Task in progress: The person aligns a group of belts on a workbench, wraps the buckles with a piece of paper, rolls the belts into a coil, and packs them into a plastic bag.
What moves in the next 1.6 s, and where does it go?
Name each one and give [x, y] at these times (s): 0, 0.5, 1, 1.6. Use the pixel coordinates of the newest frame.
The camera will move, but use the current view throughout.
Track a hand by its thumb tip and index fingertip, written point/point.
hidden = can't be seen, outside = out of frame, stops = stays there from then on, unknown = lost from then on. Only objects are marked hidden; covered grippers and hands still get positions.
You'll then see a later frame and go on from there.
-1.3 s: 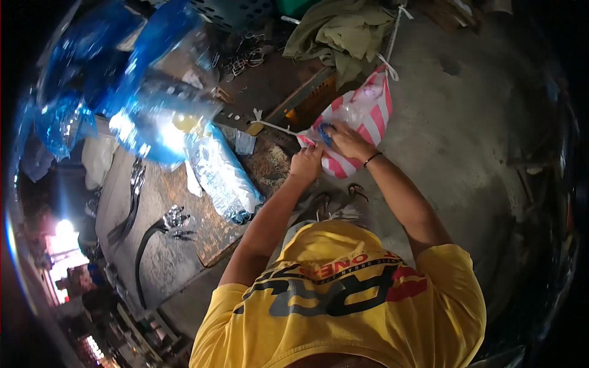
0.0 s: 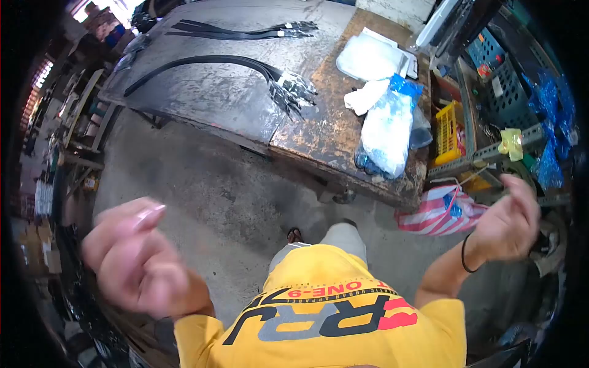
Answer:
left hand: [163, 260]/[149, 235] [57, 162]/[64, 95] [193, 8]/[200, 6] [276, 68]/[277, 66]
right hand: [520, 232]/[514, 201] [527, 132]/[525, 106] outside/[355, 3] [367, 104]/[377, 112]

